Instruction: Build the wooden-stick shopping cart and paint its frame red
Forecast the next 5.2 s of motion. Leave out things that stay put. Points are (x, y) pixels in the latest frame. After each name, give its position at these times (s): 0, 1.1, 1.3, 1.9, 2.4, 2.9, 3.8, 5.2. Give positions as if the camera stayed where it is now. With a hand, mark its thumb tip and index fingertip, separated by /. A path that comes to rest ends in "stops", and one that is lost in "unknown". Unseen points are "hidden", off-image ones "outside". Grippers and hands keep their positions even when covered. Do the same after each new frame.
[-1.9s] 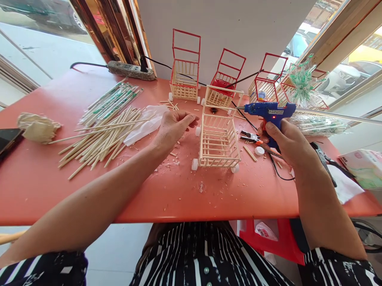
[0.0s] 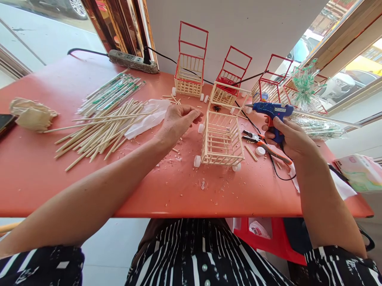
right hand: (269, 116)/(270, 123) (270, 119)/(267, 124) (272, 120)/(268, 125) (272, 121)/(267, 126) (271, 121)/(265, 124) (272, 122)/(268, 127) stops

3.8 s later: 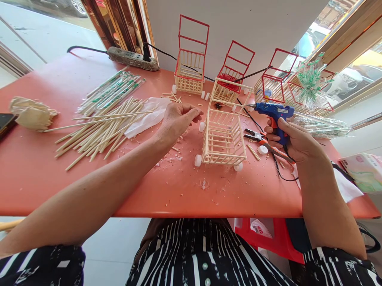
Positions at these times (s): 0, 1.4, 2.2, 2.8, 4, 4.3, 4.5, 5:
blue hot glue gun: (275, 113) (279, 114) (277, 113) (280, 111) (276, 97) (277, 101) (280, 103) (285, 105)
right hand: (276, 119)/(272, 124) (276, 121)/(272, 126) (275, 120)/(270, 126) (272, 119)/(271, 126) (265, 112)/(270, 116) (266, 114)/(271, 118) (270, 118)/(271, 114) (275, 120)/(280, 121)

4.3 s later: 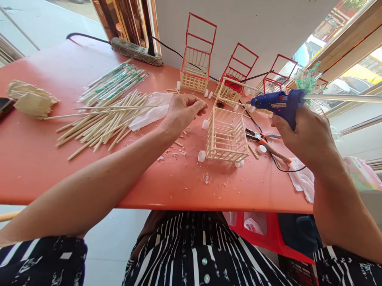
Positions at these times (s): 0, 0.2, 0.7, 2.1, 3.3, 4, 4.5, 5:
blue hot glue gun: (280, 103) (282, 106) (287, 108) (270, 106) (269, 106) (317, 113) (298, 140) (294, 138)
right hand: (269, 115)/(272, 119) (272, 119)/(273, 115) (276, 121)/(280, 122) (272, 111)/(267, 118) (271, 111)/(268, 119) (298, 125)/(295, 130) (287, 149)/(286, 137) (285, 151)/(289, 136)

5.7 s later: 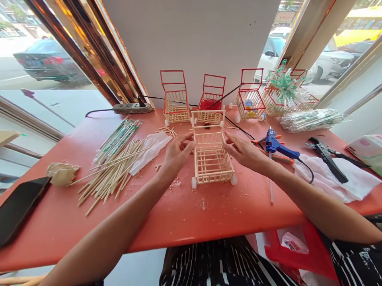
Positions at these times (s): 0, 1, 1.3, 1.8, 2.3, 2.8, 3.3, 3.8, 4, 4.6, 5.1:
unpainted wooden-stick cart: (212, 153) (215, 152) (214, 152) (218, 150) (219, 145) (215, 143) (208, 140) (213, 141) (213, 141) (213, 140) (219, 139)
left hand: (197, 141)/(196, 135) (196, 139)/(195, 137) (192, 139)/(195, 138) (198, 142)/(198, 141) (202, 140)/(199, 141) (205, 139)/(197, 144) (210, 145)/(205, 153) (212, 151)/(209, 157) (212, 152)/(209, 157) (210, 151)/(207, 157) (202, 143)/(197, 143)
right hand: (222, 144)/(219, 139) (221, 143)/(216, 129) (221, 143)/(216, 130) (228, 141)/(218, 127) (222, 130)/(212, 124) (212, 126)/(203, 126) unknown

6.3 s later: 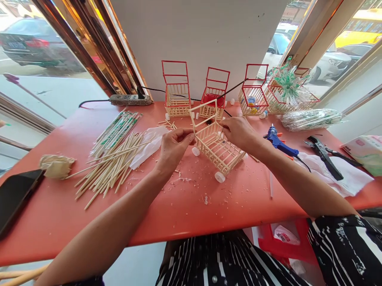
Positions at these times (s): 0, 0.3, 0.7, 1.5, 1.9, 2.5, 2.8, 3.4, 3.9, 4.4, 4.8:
blue hot glue gun: (276, 140) (276, 140) (276, 140) (276, 140) (276, 140) (276, 140) (276, 140) (275, 143) (299, 131) hidden hidden
unpainted wooden-stick cart: (217, 144) (218, 144) (218, 144) (216, 148) (218, 146) (219, 147) (223, 150) (225, 152) (225, 151) (226, 156) (226, 158)
left hand: (198, 133)/(196, 132) (199, 134)/(197, 133) (199, 134)/(197, 134) (201, 128)/(197, 130) (206, 124)/(203, 128) (204, 125)/(201, 129) (208, 125)/(205, 128) (208, 127)/(207, 129) (209, 127)/(207, 129) (210, 127)/(210, 131) (212, 129)/(212, 131)
right hand: (226, 130)/(224, 135) (228, 128)/(224, 132) (234, 136)/(230, 140) (233, 142)/(225, 136) (235, 142)/(228, 136) (282, 134)/(281, 131) (288, 152)/(287, 147) (284, 149)/(287, 145) (295, 138)/(296, 132) (290, 149)/(278, 148) (264, 152)/(261, 149)

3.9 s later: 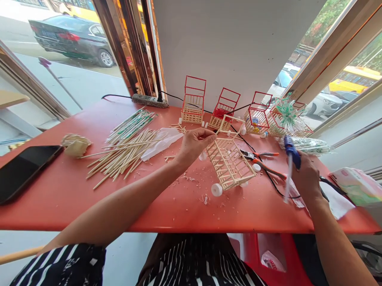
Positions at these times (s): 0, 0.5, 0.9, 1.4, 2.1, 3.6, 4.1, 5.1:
blue hot glue gun: (291, 151) (289, 152) (252, 152) (245, 150) (242, 148) (239, 149) (252, 143) (261, 124)
unpainted wooden-stick cart: (229, 159) (231, 162) (231, 164) (229, 165) (228, 164) (228, 164) (227, 162) (211, 166)
right hand: (288, 159)/(290, 153) (284, 163)/(274, 162) (263, 162)/(261, 160) (260, 157)/(263, 164) (260, 156)/(265, 162) (260, 155)/(269, 161) (267, 150)/(269, 153) (271, 126)/(266, 136)

